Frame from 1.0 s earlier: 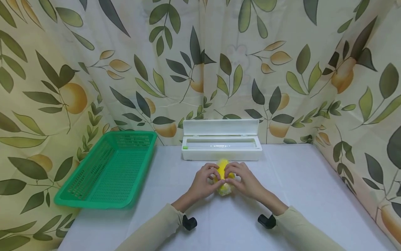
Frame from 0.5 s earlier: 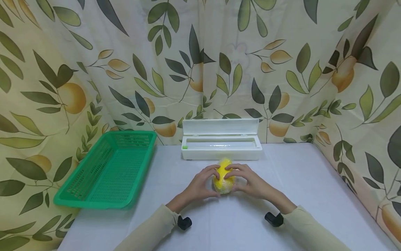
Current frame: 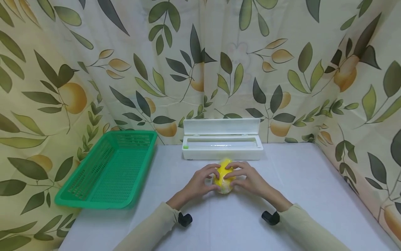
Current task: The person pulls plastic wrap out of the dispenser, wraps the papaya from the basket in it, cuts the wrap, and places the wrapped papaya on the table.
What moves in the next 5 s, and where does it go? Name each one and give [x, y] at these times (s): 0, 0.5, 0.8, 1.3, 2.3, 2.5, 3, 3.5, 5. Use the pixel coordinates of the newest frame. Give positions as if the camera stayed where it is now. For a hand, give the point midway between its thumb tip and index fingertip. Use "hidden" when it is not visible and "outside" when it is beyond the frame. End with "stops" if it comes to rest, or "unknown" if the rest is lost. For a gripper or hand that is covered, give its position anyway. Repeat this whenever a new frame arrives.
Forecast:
right hand: [234, 182] [236, 179] [237, 179] [239, 179] [234, 181] [233, 183] [231, 180] [233, 179] [234, 173]

